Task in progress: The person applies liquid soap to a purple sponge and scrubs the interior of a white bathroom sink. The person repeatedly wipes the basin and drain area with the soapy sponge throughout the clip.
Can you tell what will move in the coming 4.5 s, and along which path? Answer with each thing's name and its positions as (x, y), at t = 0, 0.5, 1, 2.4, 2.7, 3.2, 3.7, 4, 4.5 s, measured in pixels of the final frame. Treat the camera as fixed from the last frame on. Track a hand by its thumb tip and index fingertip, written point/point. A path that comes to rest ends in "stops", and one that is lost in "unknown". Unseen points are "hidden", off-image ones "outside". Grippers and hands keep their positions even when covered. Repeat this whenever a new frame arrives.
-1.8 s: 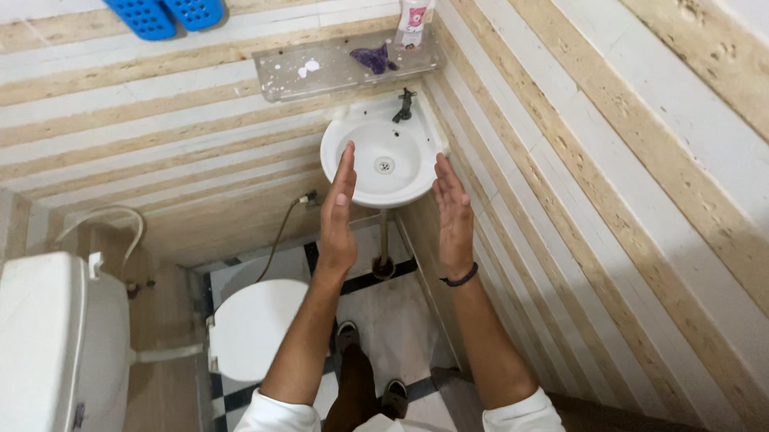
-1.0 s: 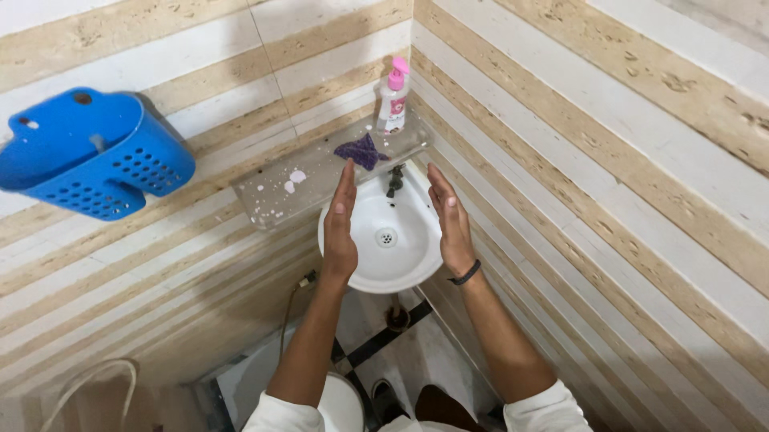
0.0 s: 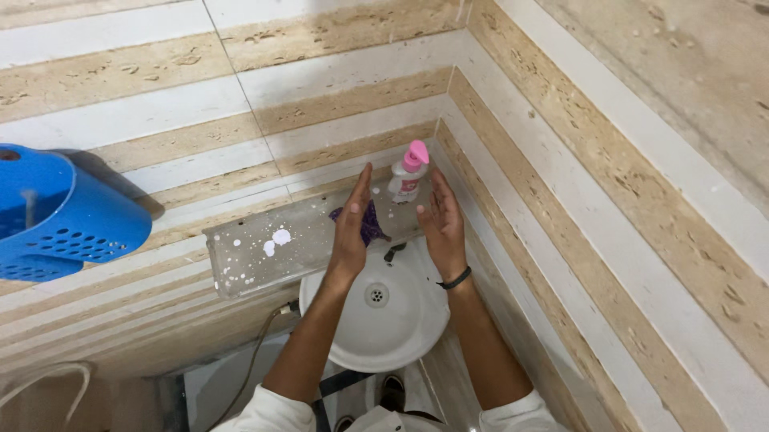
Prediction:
soap bottle with pink pump: (408, 176) (413, 169) (419, 159) (358, 244) (347, 260) (359, 249) (363, 221) (361, 216) (332, 213)
left hand: (352, 201)/(365, 167) (374, 180)/(389, 154) (386, 165)/(398, 142) (262, 255)/(290, 213) (255, 267)/(282, 231) (290, 260)/(307, 229) (358, 244)/(347, 204) (359, 239)/(353, 202) (344, 235)/(328, 206)
right hand: (419, 207)/(437, 172) (409, 193)/(434, 158) (410, 179)/(420, 157) (345, 254)/(367, 222) (333, 265)/(353, 238) (346, 255)/(358, 238) (356, 231)/(364, 204) (355, 229)/(362, 198) (356, 202)/(351, 181)

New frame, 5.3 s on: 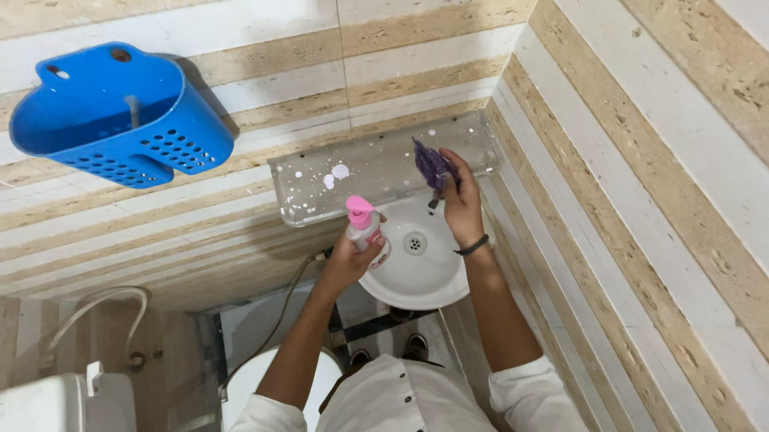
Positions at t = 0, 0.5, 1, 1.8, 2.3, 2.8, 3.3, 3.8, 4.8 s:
soap bottle with pink pump: (365, 233) (360, 249) (372, 258) (372, 269) (376, 268) (379, 267) (379, 256) stops
purple sponge: (434, 167) (426, 213) (418, 233) (415, 240) (413, 239) stops
left hand: (382, 242)/(380, 225) (381, 252)/(372, 238) (374, 253)/(381, 242) (361, 251)/(383, 251) (374, 245)/(385, 261) (379, 245)/(388, 260) (384, 242)/(391, 244) (390, 238)/(391, 245) (396, 240)/(390, 252)
right hand: (445, 175)/(442, 151) (432, 226)/(428, 212) (431, 234)/(415, 231) (430, 245)/(416, 238) (422, 244)/(412, 233) stops

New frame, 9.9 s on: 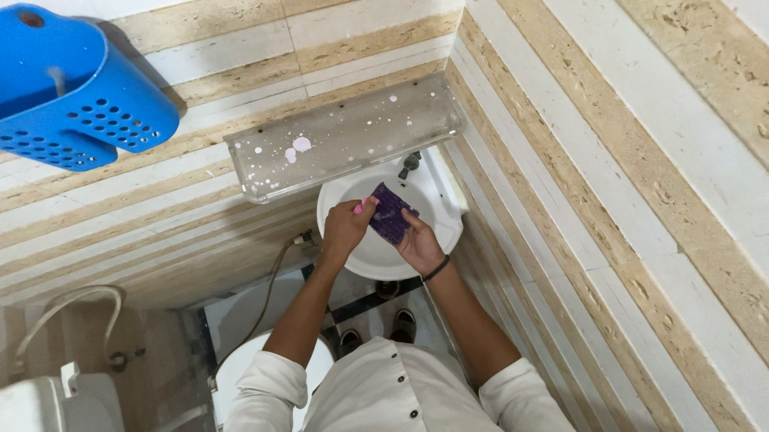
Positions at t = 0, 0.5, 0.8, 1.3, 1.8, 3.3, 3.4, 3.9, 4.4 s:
left hand: (374, 199)/(370, 210) (376, 199)/(375, 205) (377, 203)/(376, 207) (382, 207)/(373, 222) (384, 212)/(375, 222) (368, 200)/(372, 208) stops

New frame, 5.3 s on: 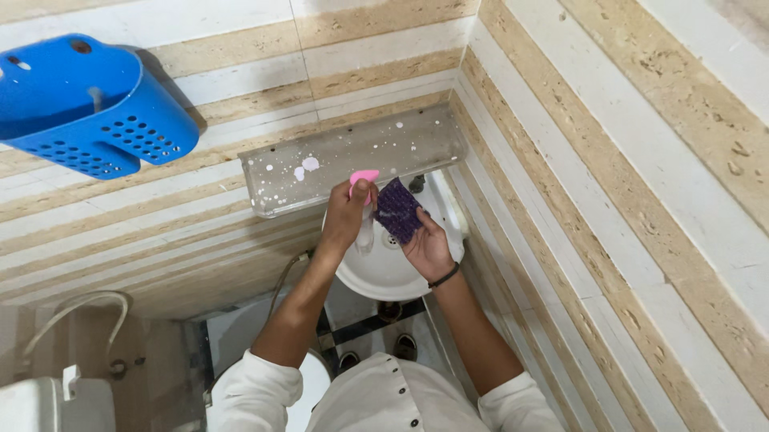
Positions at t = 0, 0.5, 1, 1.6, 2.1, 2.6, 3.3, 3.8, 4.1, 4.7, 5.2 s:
soap bottle with pink pump: (363, 214) (362, 168) (357, 125) (363, 123) (356, 130) stops
purple sponge: (399, 210) (411, 180) (409, 155) (409, 149) (403, 165) (377, 214) (342, 218) (329, 231) (354, 214) (328, 230) (339, 219)
left hand: (362, 181)/(373, 203) (377, 135)/(371, 141) (387, 109)/(364, 105) (395, 123)/(357, 101) (379, 172)/(331, 134) (334, 234)/(327, 219) (311, 243)/(313, 236) (294, 244)/(309, 236) stops
right hand: (420, 208)/(401, 199) (436, 179)/(414, 169) (433, 152)/(414, 144) (432, 147)/(412, 139) (423, 162)/(402, 154) (392, 209)/(376, 205) (340, 217)/(339, 211) (345, 247)/(322, 227) (352, 211)/(352, 212) (332, 252)/(322, 228) (333, 231)/(328, 214)

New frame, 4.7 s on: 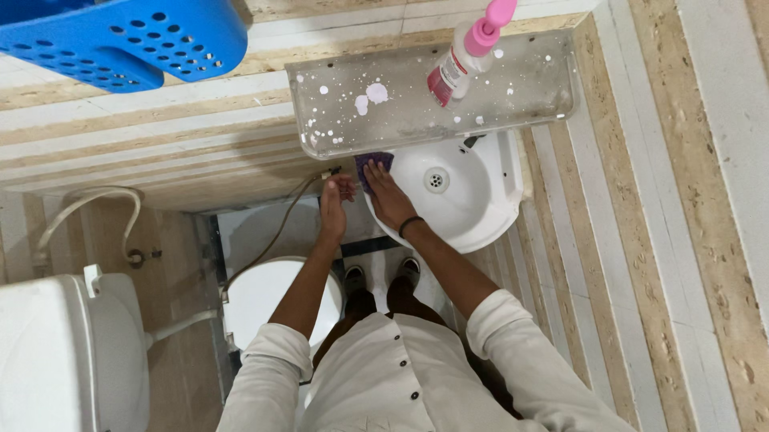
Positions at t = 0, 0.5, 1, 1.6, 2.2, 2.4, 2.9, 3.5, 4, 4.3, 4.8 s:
purple sponge: (373, 169) (386, 157) (369, 178) (386, 149) (380, 158) (387, 155) (371, 174) (399, 153) (377, 158) (373, 161) (370, 181)
left hand: (331, 183)/(348, 179) (332, 183)/(350, 179) (328, 187)/(346, 184) (326, 189)/(343, 184) (328, 186)/(346, 179) (328, 186)/(342, 174) (326, 182)/(338, 164) (324, 182)/(337, 162) (323, 184)/(336, 164) (323, 188)/(336, 168) (322, 197)/(334, 176)
right hand: (373, 195)/(367, 166) (377, 170)/(374, 149) (383, 190)/(379, 177) (382, 170)/(378, 142) (395, 172)/(377, 149) (402, 167)/(386, 145) (386, 195)/(368, 173) (404, 149)/(402, 135) (392, 171)/(376, 146) (380, 184)/(369, 157) (367, 207)/(367, 178)

